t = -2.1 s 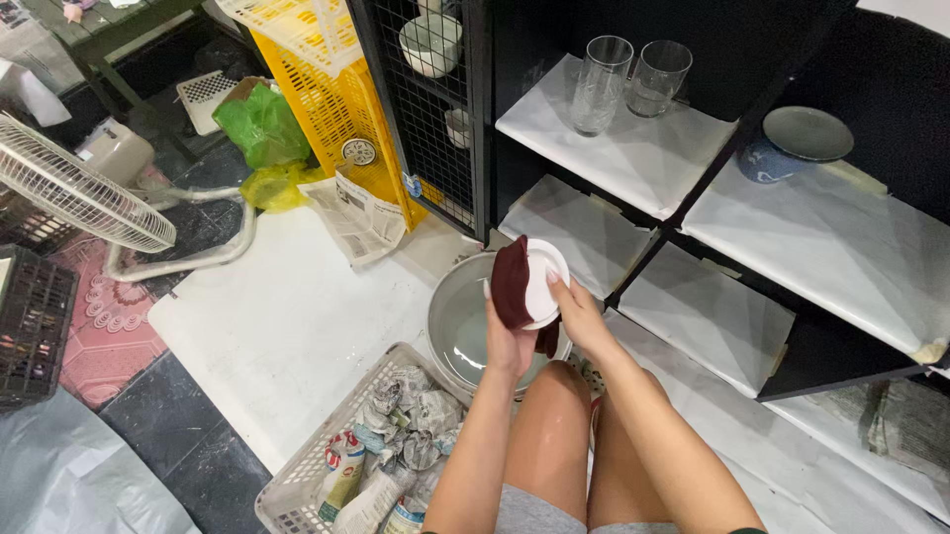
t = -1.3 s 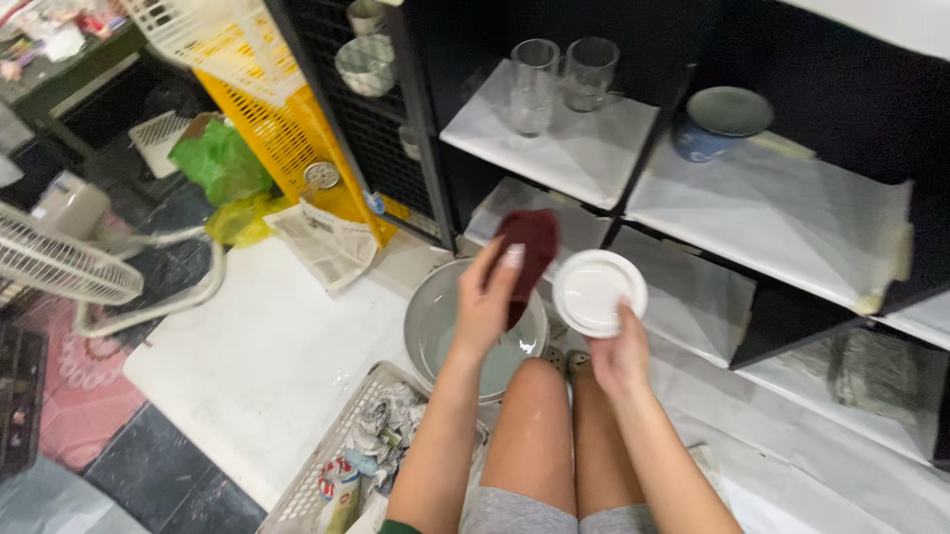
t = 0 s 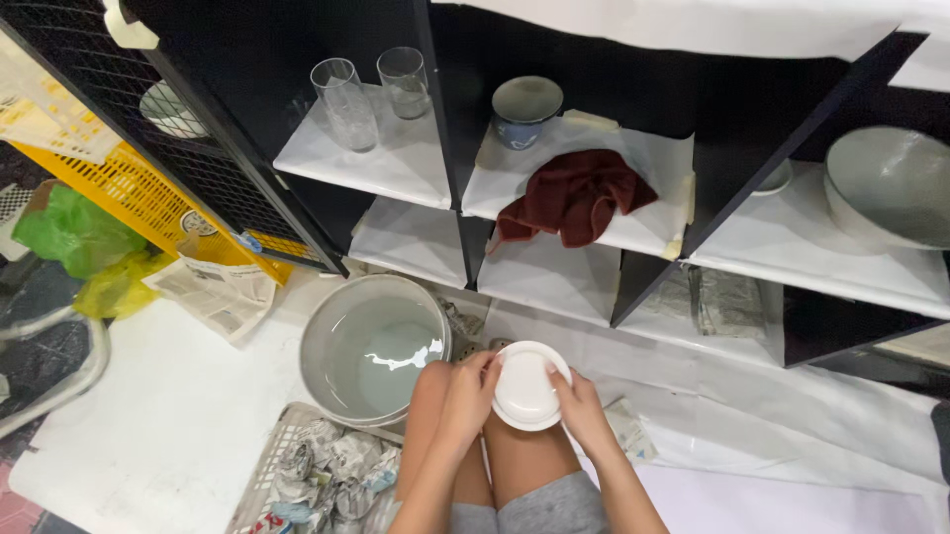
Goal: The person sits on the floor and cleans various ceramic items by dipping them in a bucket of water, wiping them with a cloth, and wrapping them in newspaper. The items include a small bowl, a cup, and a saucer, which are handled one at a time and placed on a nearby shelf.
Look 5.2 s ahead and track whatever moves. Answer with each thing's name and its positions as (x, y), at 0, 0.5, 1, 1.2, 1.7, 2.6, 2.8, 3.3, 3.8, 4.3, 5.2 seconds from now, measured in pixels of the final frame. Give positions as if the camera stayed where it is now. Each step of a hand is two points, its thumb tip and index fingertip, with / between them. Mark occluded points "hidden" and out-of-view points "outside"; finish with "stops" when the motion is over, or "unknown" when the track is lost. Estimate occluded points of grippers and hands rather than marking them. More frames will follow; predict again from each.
small white saucer: (528, 386) (519, 401) (509, 403) (517, 410) (510, 400) (501, 420) (501, 420) (501, 420) (501, 420) (501, 420) (505, 395)
newspaper sheet: hidden hidden hidden hidden (665, 298) (653, 382) (615, 393) (523, 457) (449, 442) (456, 487) (443, 417)
left hand: (498, 360)/(499, 355) (485, 393)/(478, 383) (490, 395)/(480, 368) (511, 397)/(503, 373) (584, 393)/(585, 371) (565, 394)/(576, 371) (555, 407)/(560, 377) (466, 427)/(474, 409) (441, 444)/(464, 414) (435, 467)/(464, 419) (414, 397)/(415, 384)
right hand: (553, 368)/(547, 372) (540, 387)/(543, 372) (537, 389)/(540, 366) (625, 361)/(622, 362) (671, 306)/(668, 304) (647, 415)/(657, 403) (564, 490)/(571, 486) (550, 454)/(569, 421) (545, 448)/(557, 397) (502, 469)/(480, 454) (538, 366)/(547, 357)

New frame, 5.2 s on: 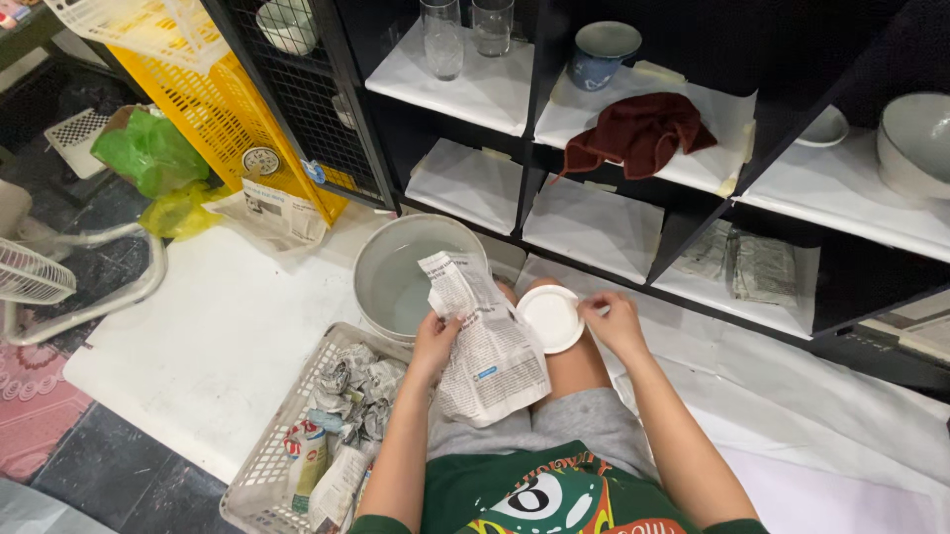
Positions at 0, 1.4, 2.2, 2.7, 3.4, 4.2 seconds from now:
small white saucer: (549, 319) (482, 349) hidden hidden hidden hidden
newspaper sheet: (484, 341) (465, 319) (490, 359) (489, 352) (480, 347) (482, 347)
left hand: (461, 318)/(462, 310) (428, 313)/(435, 318) (492, 364)/(501, 338) (495, 370)/(497, 348) (520, 389)/(499, 361) (498, 361)/(492, 353)
right hand: (578, 305)/(586, 301) (500, 332)/(512, 322) (521, 314)/(525, 295) (519, 341)/(517, 320) (508, 347)/(515, 316) (523, 329)/(523, 316)

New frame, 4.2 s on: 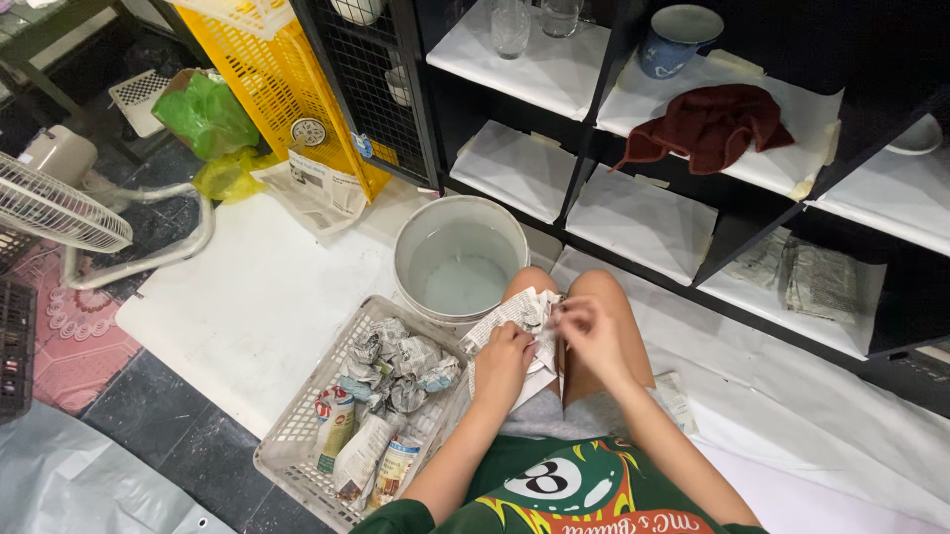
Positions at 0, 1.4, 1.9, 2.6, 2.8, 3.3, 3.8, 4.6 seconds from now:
newspaper sheet: (520, 335) (516, 344) (514, 339) (511, 355) (505, 350) (506, 337) (519, 334) (517, 337)
left hand: (536, 351)/(530, 342) (527, 350)/(527, 324) (535, 350)/(535, 328) (504, 350)/(508, 325) (457, 370)/(476, 340) (492, 372)/(499, 362) (522, 358)/(518, 343) (497, 354)/(497, 330)
right hand: (563, 322)/(564, 308) (563, 332)/(553, 323) (553, 344)/(549, 327) (550, 395)/(524, 350) (550, 371)/(523, 347) (538, 366)/(525, 358) (528, 372)/(527, 337) (527, 360)/(528, 347)

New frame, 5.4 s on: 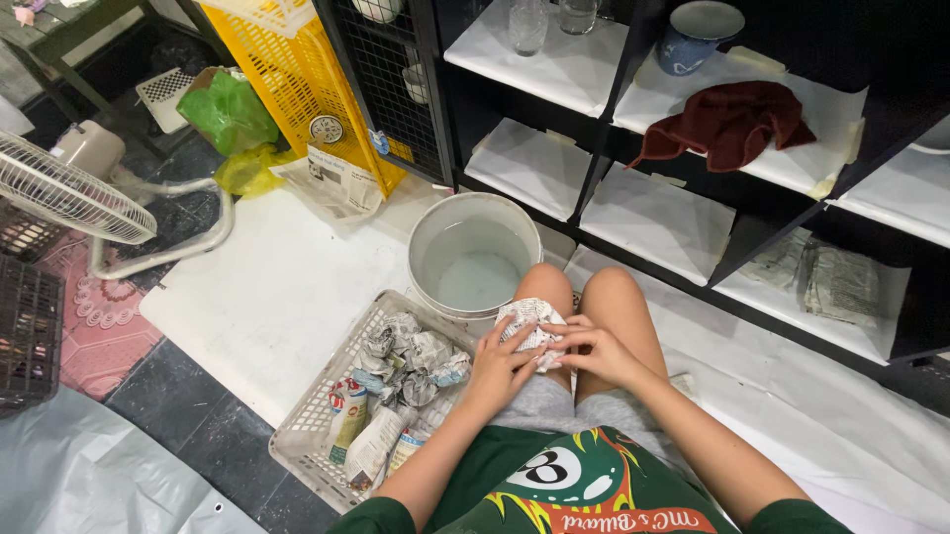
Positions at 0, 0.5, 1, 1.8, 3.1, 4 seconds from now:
newspaper sheet: (530, 332) (531, 330) (530, 329) (526, 331) (531, 330) (469, 341)
left hand: (538, 365)/(546, 350) (538, 356)/(540, 334) (538, 355)/(540, 334) (543, 361)/(541, 332) (539, 369)/(541, 337) (452, 328)/(450, 323)
right hand: (559, 364)/(548, 350) (563, 334)/(558, 321) (555, 344)/(556, 320) (555, 340)/(549, 314) (553, 371)/(542, 334) (451, 312)/(446, 305)

